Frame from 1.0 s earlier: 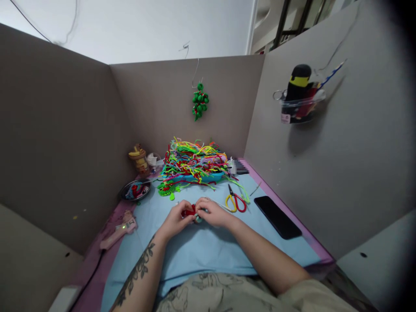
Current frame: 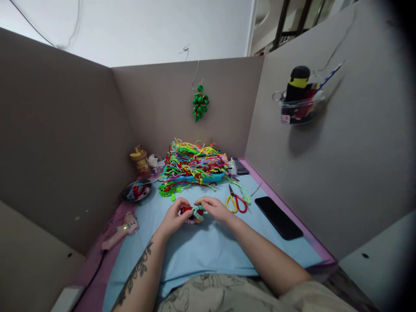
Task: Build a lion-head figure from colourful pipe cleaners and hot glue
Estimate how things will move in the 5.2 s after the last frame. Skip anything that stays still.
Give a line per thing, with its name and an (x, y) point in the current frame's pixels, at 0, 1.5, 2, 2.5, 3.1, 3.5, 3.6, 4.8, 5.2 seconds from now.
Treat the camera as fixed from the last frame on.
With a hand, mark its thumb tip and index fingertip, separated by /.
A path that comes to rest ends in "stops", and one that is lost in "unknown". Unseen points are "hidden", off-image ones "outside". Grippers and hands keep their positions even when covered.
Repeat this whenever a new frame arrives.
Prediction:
pipe-cleaner lion head: (192, 214) (191, 201) (194, 196) stops
left hand: (192, 211)/(189, 208) (174, 194)/(184, 191) (192, 207)/(181, 187) (188, 206)/(182, 188) (190, 206)/(185, 190) (192, 207)/(187, 191) (193, 207)/(188, 192) (190, 204)/(185, 192) (194, 207)/(188, 193)
right hand: (200, 203)/(195, 207) (200, 205)/(199, 197) (198, 208)/(199, 197) (199, 210)/(198, 200) (200, 204)/(199, 199) (197, 209)/(196, 199) (197, 207)/(196, 199) stops

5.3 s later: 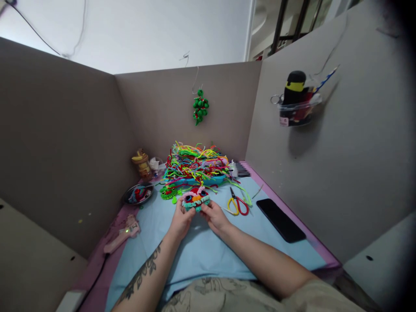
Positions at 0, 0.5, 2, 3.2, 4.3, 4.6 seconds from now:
pipe-cleaner lion head: (196, 199) (194, 199) (196, 208) (194, 213) (194, 204) (195, 205)
left hand: (195, 208)/(189, 195) (192, 208)/(187, 194) (184, 201)/(189, 202) (181, 205)/(182, 203) (179, 211)/(182, 198) (181, 213)/(187, 197)
right hand: (201, 205)/(201, 202) (206, 200)/(204, 202) (206, 207)/(203, 200) (208, 212)/(201, 201) stops

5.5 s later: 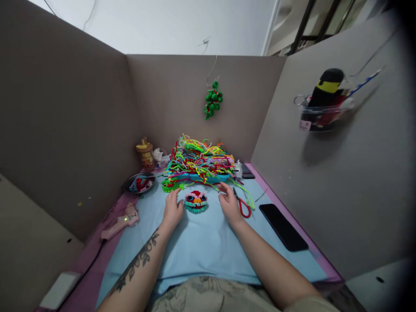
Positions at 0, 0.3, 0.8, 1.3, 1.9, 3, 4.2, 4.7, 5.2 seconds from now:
red pipe cleaner: hidden hidden (187, 182) (218, 189) (180, 191) (181, 192) (206, 188) (211, 192) (219, 200)
left hand: (181, 201)/(182, 190) (185, 203)/(184, 192) (184, 204)/(185, 194) (191, 201)/(193, 199) (174, 186)/(175, 185) (190, 195)/(189, 195) (202, 207)/(203, 207) (202, 207)/(200, 213) (202, 212)/(204, 216)
right hand: (221, 195)/(221, 183) (222, 184)/(220, 178) (189, 186)/(187, 185) (209, 192)/(203, 182) (201, 215)/(198, 203) (203, 204)/(201, 200) (205, 205)/(201, 207) (203, 204)/(201, 201) (203, 205)/(202, 207)

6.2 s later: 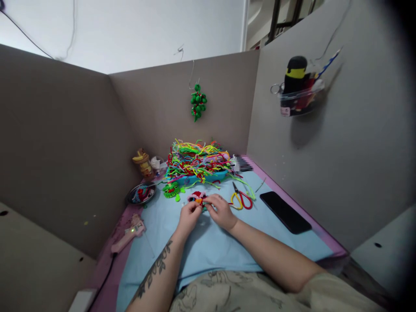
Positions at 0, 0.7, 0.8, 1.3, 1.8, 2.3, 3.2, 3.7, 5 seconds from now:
red pipe cleaner: (208, 203) (202, 204) (202, 204) (204, 203) (204, 204) (203, 205) (204, 205) (204, 204) (202, 233)
left hand: (201, 207)/(202, 212) (200, 204)/(203, 206) (200, 204)/(203, 206) (202, 207)/(205, 206) (201, 207)/(204, 205) (201, 206)/(204, 206) (206, 207)/(207, 205) (206, 207)/(207, 208) (204, 206)/(207, 209)

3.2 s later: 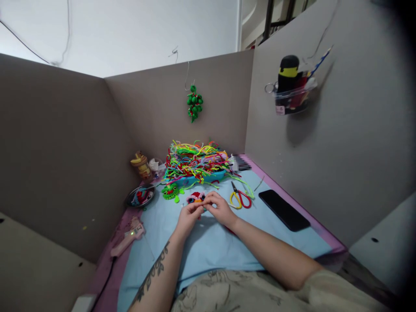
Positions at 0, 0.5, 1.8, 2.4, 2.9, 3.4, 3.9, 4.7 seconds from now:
red pipe cleaner: (203, 205) (203, 205) (201, 234) (190, 214) (184, 207) (186, 210) (186, 198) (192, 205)
left hand: (205, 207)/(206, 205) (205, 208)/(206, 209) (203, 207)/(206, 209) (203, 205)/(204, 202) (201, 202)/(202, 205) (204, 207)/(204, 206) (201, 203)/(201, 211) (208, 216)/(205, 223)
right hand: (204, 205)/(202, 205) (206, 203)/(204, 206) (202, 204)/(203, 206) (206, 196)/(208, 201) (204, 198)/(207, 203) (204, 199)/(206, 203) (203, 202)/(204, 202) (203, 211)/(203, 213)

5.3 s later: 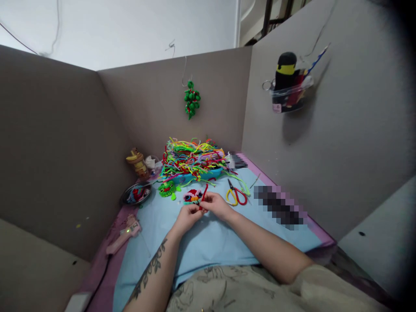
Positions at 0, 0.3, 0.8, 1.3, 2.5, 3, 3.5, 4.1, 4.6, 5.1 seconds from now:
red pipe cleaner: (204, 196) (206, 194) (201, 191) (205, 194) (190, 204) (189, 206) (193, 221) (194, 221) (200, 203) (202, 205)
left hand: (204, 212)/(200, 218) (206, 210)/(206, 208) (200, 205)/(199, 210) (201, 207)/(199, 211) (189, 198)/(189, 203) (188, 197)/(189, 204) (199, 205)/(200, 212) (199, 205)/(200, 209) (203, 208)/(201, 203) (201, 209)/(203, 207)
right hand: (200, 204)/(201, 204) (202, 200)/(206, 199) (199, 204)/(198, 202) (199, 205)/(201, 204) (193, 213)/(188, 212) (191, 220)/(192, 221) (198, 205)/(197, 204) (199, 204)/(198, 203) (204, 198)/(205, 201) (204, 201)/(206, 203)

